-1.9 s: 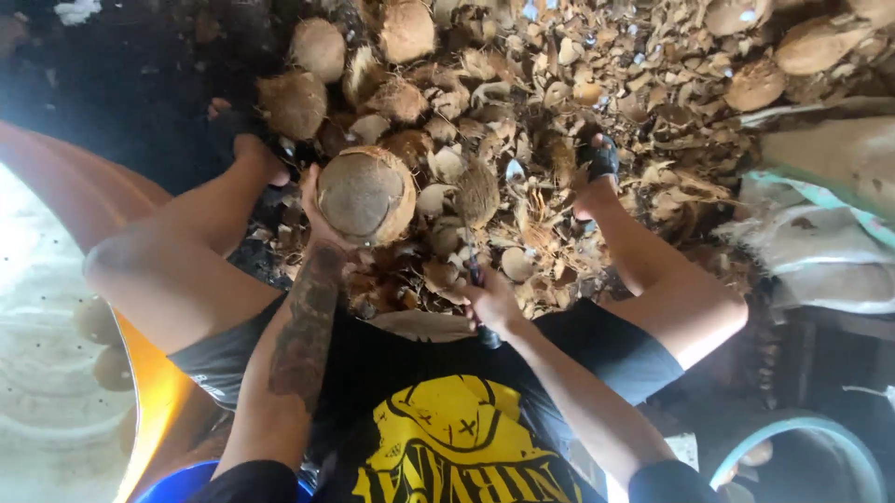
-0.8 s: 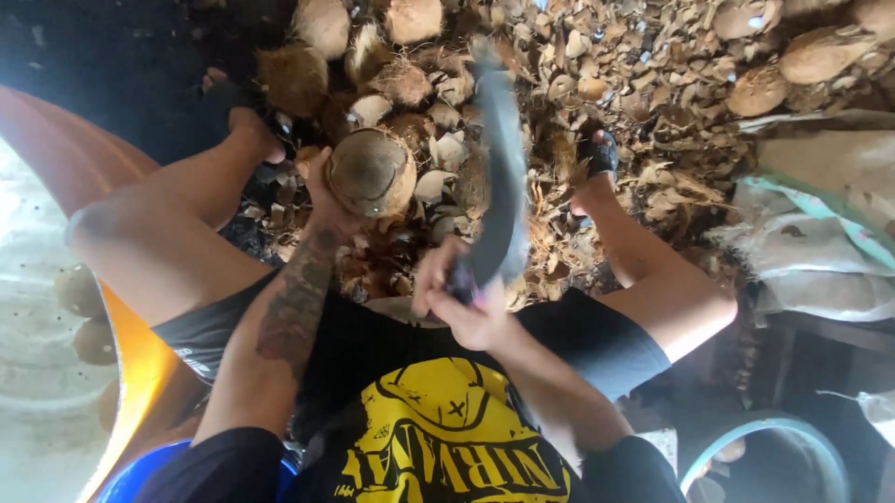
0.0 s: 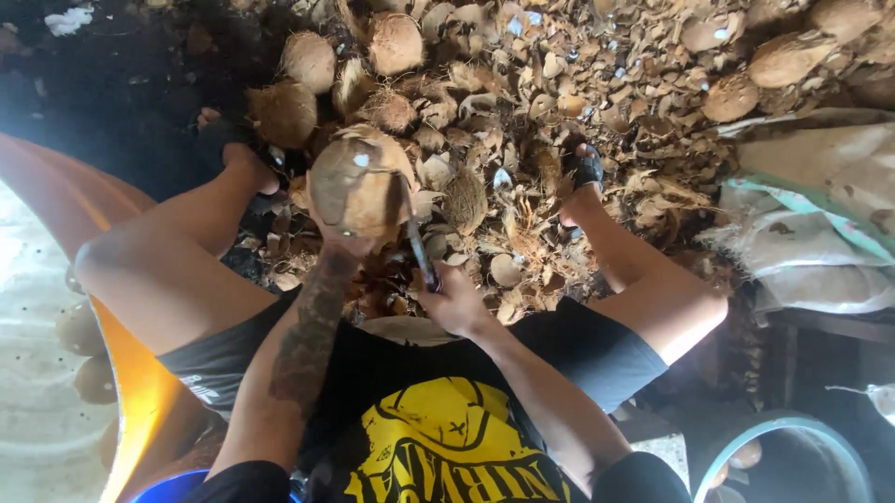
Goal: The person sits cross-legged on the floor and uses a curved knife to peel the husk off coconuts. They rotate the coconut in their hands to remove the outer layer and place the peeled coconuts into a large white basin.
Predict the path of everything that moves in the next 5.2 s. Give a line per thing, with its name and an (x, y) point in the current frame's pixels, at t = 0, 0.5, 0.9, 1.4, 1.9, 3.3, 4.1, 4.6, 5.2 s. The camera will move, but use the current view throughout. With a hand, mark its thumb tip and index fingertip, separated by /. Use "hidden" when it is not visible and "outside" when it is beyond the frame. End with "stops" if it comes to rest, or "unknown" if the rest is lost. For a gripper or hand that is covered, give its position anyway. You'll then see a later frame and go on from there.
curved knife: (415, 235) (431, 237) (463, 232) (428, 251) (459, 289) (447, 283) (464, 226) (423, 240) (476, 179)
round coconut with white nicks: (361, 184) (376, 194) (354, 176) (374, 207) (365, 197) (367, 196) (353, 185) (370, 193) (379, 200)
left hand: (316, 165)/(341, 163) (323, 166)/(355, 162) (274, 168)/(335, 146) (334, 175)/(362, 178) (330, 166)/(359, 168) (313, 178)/(352, 174) (290, 164)/(331, 151) (337, 173)/(362, 171) (331, 180)/(367, 169)
right hand: (425, 297)/(422, 296) (402, 289)/(406, 285) (446, 268)/(441, 273) (433, 294)/(435, 303) (428, 293)/(417, 288) (437, 288)/(436, 300) (440, 280)/(442, 282) (424, 300)/(429, 299) (420, 249)/(427, 244)

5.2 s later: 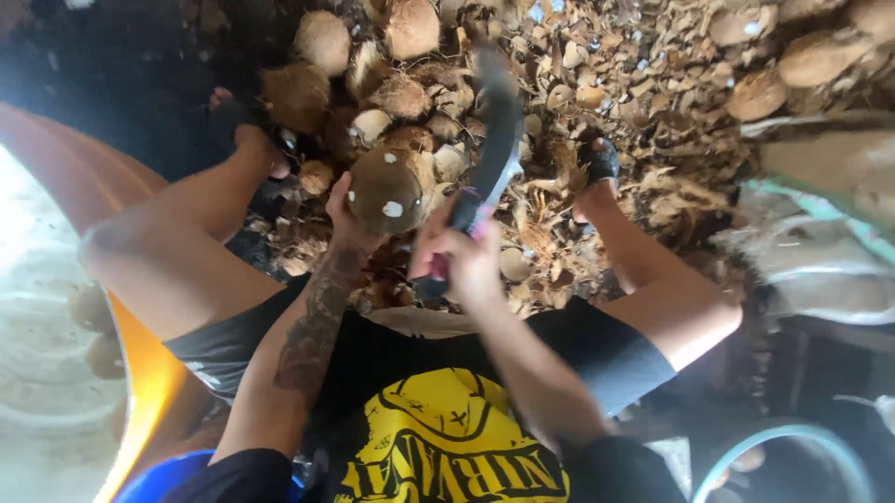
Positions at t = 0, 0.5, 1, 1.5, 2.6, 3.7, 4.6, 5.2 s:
curved knife: (489, 175) (455, 255) (516, 310) (455, 232) (414, 236) (429, 233) (415, 261) (434, 261)
round coconut with white nicks: (389, 190) (369, 178) (379, 207) (379, 179) (386, 209) (386, 211) (369, 195) (360, 177)
left hand: (340, 168)/(377, 158) (331, 157)/(353, 146) (349, 175)/(370, 181) (323, 164)/(364, 157) (362, 180)/(376, 178) (359, 185)/(378, 166) (335, 174)/(351, 146) (328, 153)/(322, 179)
right hand: (429, 243)/(437, 239) (455, 287)/(451, 294) (458, 287)/(463, 292) (430, 281)/(433, 273) (442, 283)/(436, 262) (438, 275)/(430, 267) (430, 281)/(441, 250) (451, 232)/(422, 201)

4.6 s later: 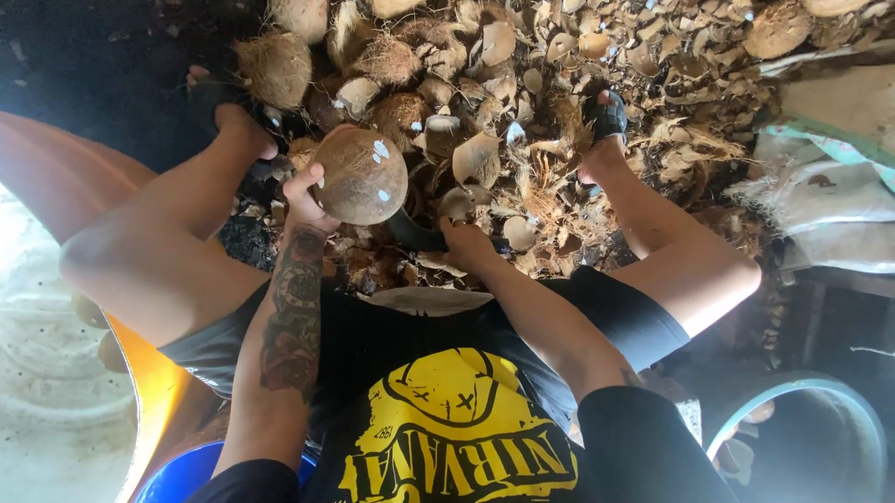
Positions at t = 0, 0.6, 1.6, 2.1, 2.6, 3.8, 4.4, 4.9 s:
round coconut with white nicks: (358, 176) (343, 162) (361, 166) (297, 135) outside (103, 278) (96, 285) (96, 285)
left hand: (322, 155)/(337, 122) (308, 135)/(307, 163) (322, 149)/(335, 139) (241, 102)/(284, 81) outside (150, 246)/(94, 253) (131, 331)/(129, 330) outside
right hand: (434, 257)/(443, 224) (452, 205)/(418, 175) (547, 192)/(556, 177) (327, 129)/(346, 96) outside (85, 243)/(106, 226) (50, 266)/(92, 257) outside

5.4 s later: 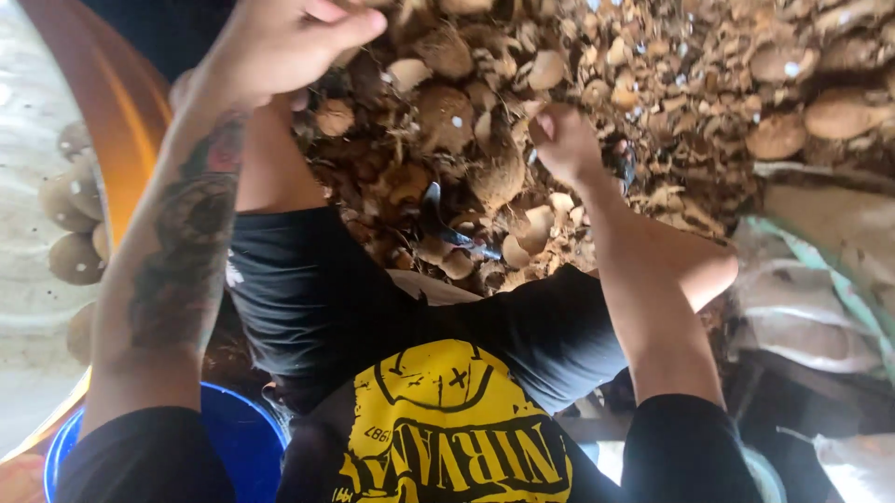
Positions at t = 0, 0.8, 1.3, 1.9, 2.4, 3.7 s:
hairy brown coconut: (496, 170) (495, 162) (520, 154) (489, 74) (468, 113) (463, 115)
left hand: (392, 30)/(389, 24) (425, 110)/(419, 82) (457, 109)/(447, 77) (497, 99)/(489, 4) (472, 164)/(478, 58) (470, 156)/(477, 51)
right hand: (530, 122)/(529, 135) (473, 174)/(524, 158) (509, 166)/(549, 136) (531, 127)/(550, 82) (495, 117)/(511, 60) (507, 75)/(493, 75)

